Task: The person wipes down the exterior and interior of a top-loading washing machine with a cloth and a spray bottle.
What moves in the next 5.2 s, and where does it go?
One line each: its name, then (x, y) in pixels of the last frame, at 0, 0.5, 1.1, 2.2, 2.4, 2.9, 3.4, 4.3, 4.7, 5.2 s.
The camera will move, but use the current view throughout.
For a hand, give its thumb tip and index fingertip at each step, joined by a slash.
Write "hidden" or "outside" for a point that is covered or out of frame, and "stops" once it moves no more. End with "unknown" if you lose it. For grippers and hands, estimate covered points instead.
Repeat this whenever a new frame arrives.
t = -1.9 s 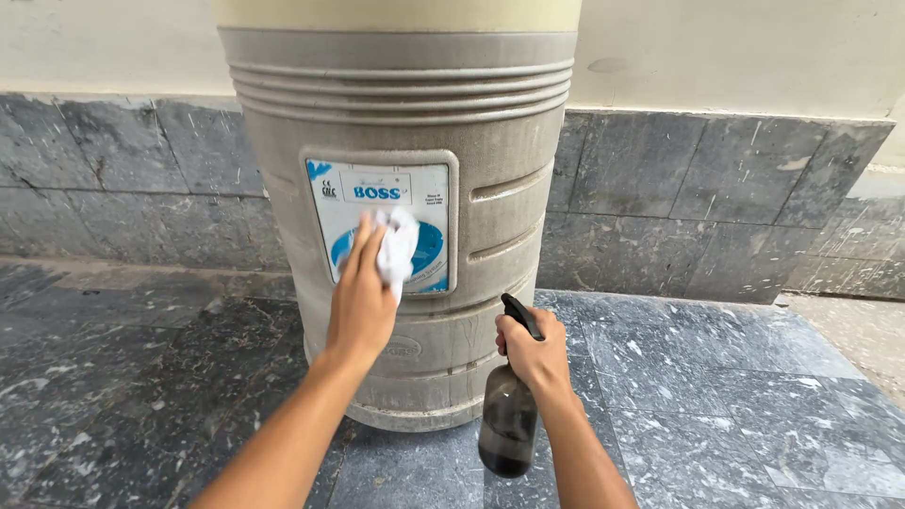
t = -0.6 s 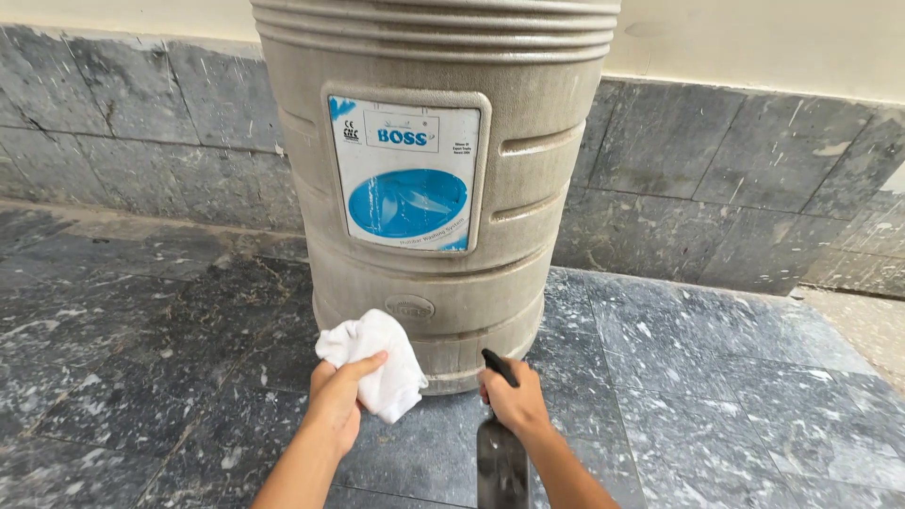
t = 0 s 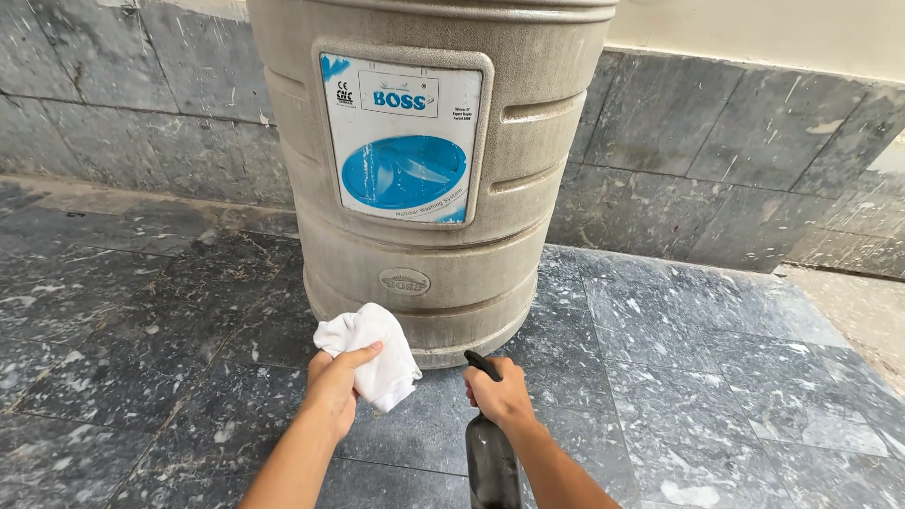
white cloth: (373, 353) (374, 361) (358, 341) (324, 315) (328, 314) (317, 282) (301, 179) outside outside outside
dark spray bottle: (492, 448) (488, 462) (470, 416) (430, 345) (430, 323) (428, 320) (464, 264) outside outside outside
left hand: (377, 345)/(370, 331) (382, 354)/(373, 338) (363, 336)/(348, 322) (327, 309)/(310, 290) (330, 308)/(314, 289) (318, 279)/(304, 255) (310, 179)/(288, 153) outside outside outside
right hand: (470, 372)/(471, 387) (470, 388)/(469, 404) (459, 343)/(459, 358) (425, 269)/(432, 279) (430, 240)/(434, 260) (438, 241)/(439, 257) (457, 177)/(461, 191) outside outside outside

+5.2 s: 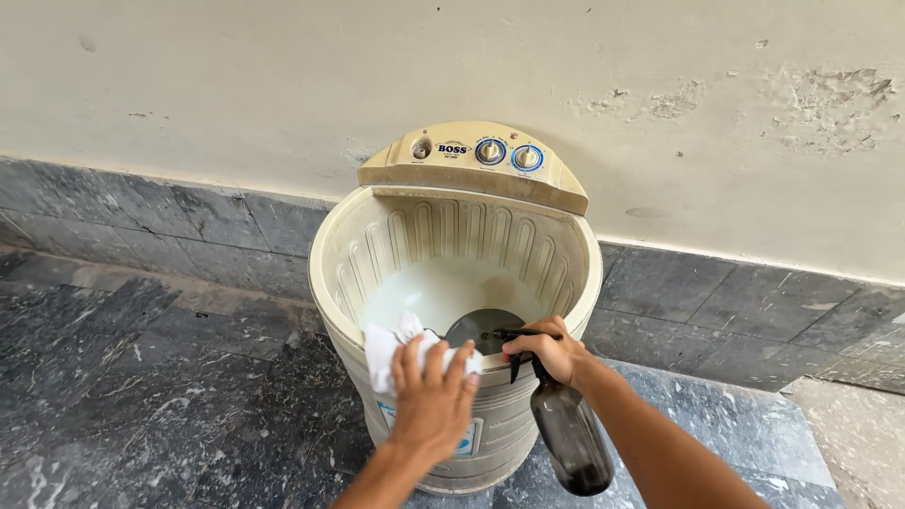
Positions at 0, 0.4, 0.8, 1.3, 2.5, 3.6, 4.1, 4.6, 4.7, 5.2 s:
white cloth: (406, 353) (470, 368) (483, 369) (484, 382) (494, 361) (444, 357) (446, 369) (442, 369) (444, 368) (465, 363)
dark spray bottle: (566, 420) (564, 424) (569, 433) (567, 438) (615, 317) (625, 294) stops
left hand: (472, 376)/(465, 344) (458, 351)/(454, 363) (471, 352)/(460, 372) (473, 368)/(455, 381) (519, 341)/(509, 366) (508, 373)/(502, 361) (425, 351)/(428, 355) (424, 352)/(422, 355) (429, 352)/(423, 355) (433, 352)/(421, 356)
right hand: (511, 348)/(509, 360) (508, 349)/(514, 345) (515, 353)/(521, 367) (516, 359)/(516, 377) (601, 275)/(605, 285) (499, 342)/(501, 329) (432, 370)/(470, 358) (435, 387)/(463, 355) (435, 385)/(465, 354) (445, 381)/(473, 350)

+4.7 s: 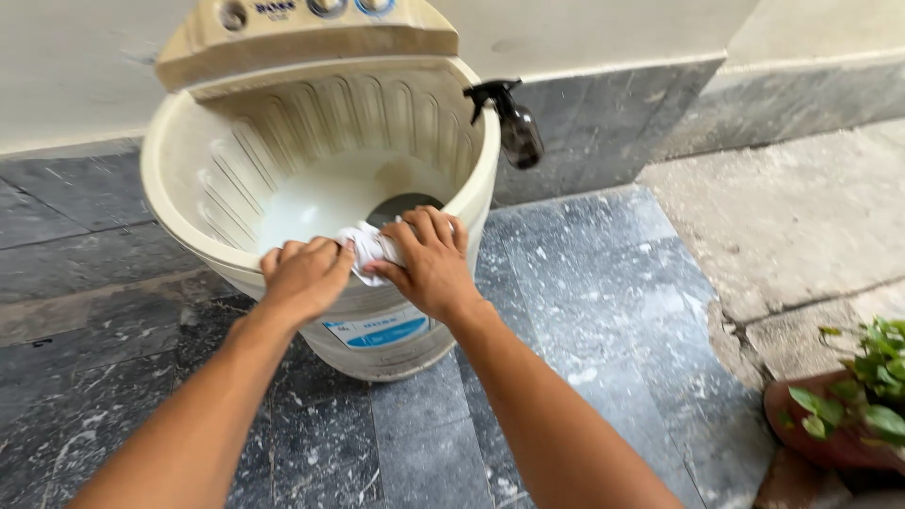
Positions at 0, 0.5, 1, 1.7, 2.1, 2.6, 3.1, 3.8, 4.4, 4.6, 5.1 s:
white cloth: (369, 252) (389, 238) (412, 223) (503, 197) (480, 219) (494, 199) (493, 207) (509, 189) (448, 268) (433, 279) (507, 194)
left hand: (347, 248)/(343, 259) (353, 247)/(342, 261) (376, 246)/(359, 261) (454, 219)/(404, 259) (456, 218)/(411, 253) (455, 216)/(420, 256) (453, 218)/(417, 258) (448, 221)/(420, 256) (454, 219)/(421, 248) stops
right hand: (367, 270)/(385, 230) (376, 263)/(393, 222) (405, 268)/(432, 227) (489, 212)/(487, 196) (455, 245)/(463, 220) (482, 197)/(482, 196) (477, 206)/(480, 201) (498, 184)/(490, 180) (423, 262)/(433, 257) (409, 268)/(420, 265) (500, 186)/(491, 185)

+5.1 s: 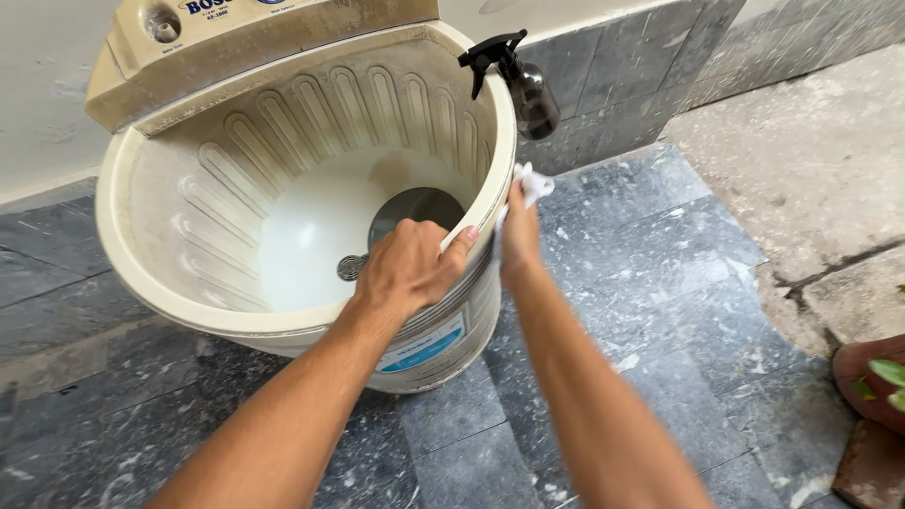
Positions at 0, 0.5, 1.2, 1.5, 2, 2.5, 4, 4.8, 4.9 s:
white cloth: (526, 189) (488, 273) (527, 180) (523, 208) (455, 312) (524, 223) (483, 302) (475, 327) (475, 327)
right hand: (518, 183)/(505, 181) (472, 273)/(473, 263) (519, 174)/(510, 171) (514, 202)/(504, 192) (428, 308)/(438, 300) (521, 216)/(504, 213) (485, 289)/(465, 284) (479, 315)/(456, 309) (478, 315)/(453, 309)

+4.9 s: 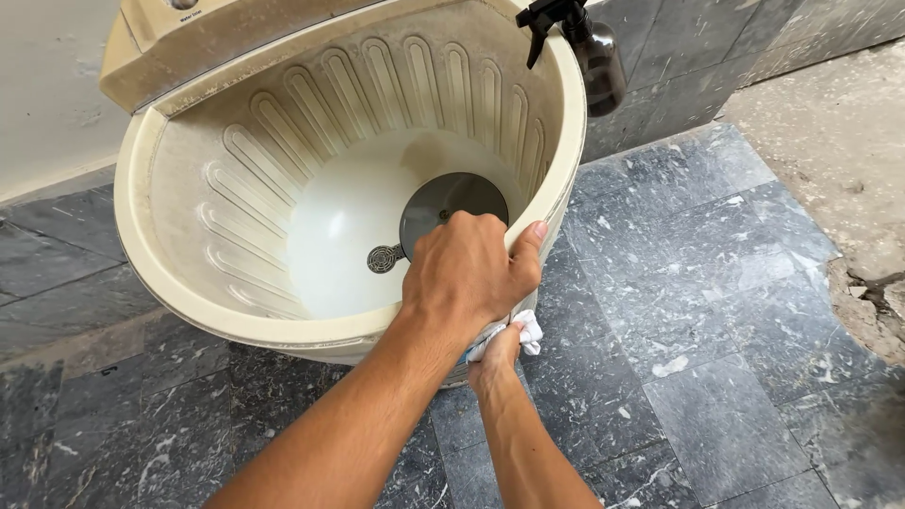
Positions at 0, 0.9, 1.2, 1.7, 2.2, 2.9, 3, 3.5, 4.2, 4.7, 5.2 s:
white cloth: (516, 332) (553, 273) (561, 265) (650, 196) (507, 189) (521, 191) (517, 200) (564, 329) (551, 292) (456, 359) (558, 279)
left hand: (539, 233)/(495, 278) (536, 233)/(488, 272) (527, 234)/(484, 268) (518, 243)/(480, 281) (505, 255)/(486, 280) (453, 347)/(390, 348) (457, 343)/(394, 347) (467, 335)/(400, 333) (472, 322)/(398, 328) (471, 324)/(404, 315) (465, 329)/(398, 321)
right hand: (521, 320)/(492, 311) (545, 263)/(524, 253) (583, 245)/(553, 238) (739, 151)/(657, 144) (510, 221)/(511, 194) (513, 220)/(514, 195) (511, 229)/(517, 212) (566, 320)/(565, 287) (542, 283)/(531, 277) (437, 348)/(437, 334) (549, 270)/(542, 263)

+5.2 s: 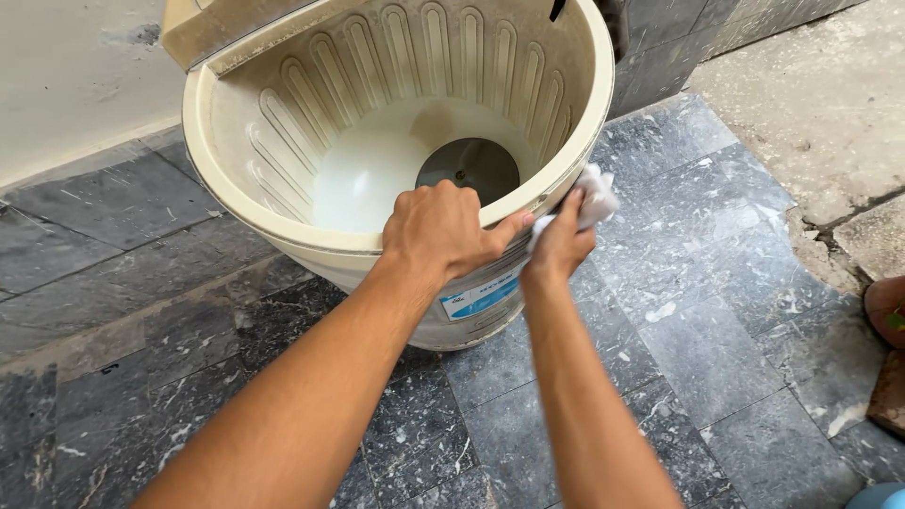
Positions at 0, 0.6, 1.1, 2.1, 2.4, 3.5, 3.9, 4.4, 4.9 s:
white cloth: (587, 201) (559, 235) (615, 193) (529, 209) (529, 202) (505, 118) outside outside outside
left hand: (530, 223)/(461, 233) (525, 219)/(457, 234) (515, 225)/(455, 234) (506, 248)/(448, 254) (488, 233)/(466, 220) (514, 39)/(522, 111) outside unknown
right hand: (581, 190)/(568, 191) (567, 218)/(556, 211) (656, 170)/(625, 149) (530, 219)/(504, 182) (522, 216)/(513, 176) (475, 176)/(461, 132) outside outside outside

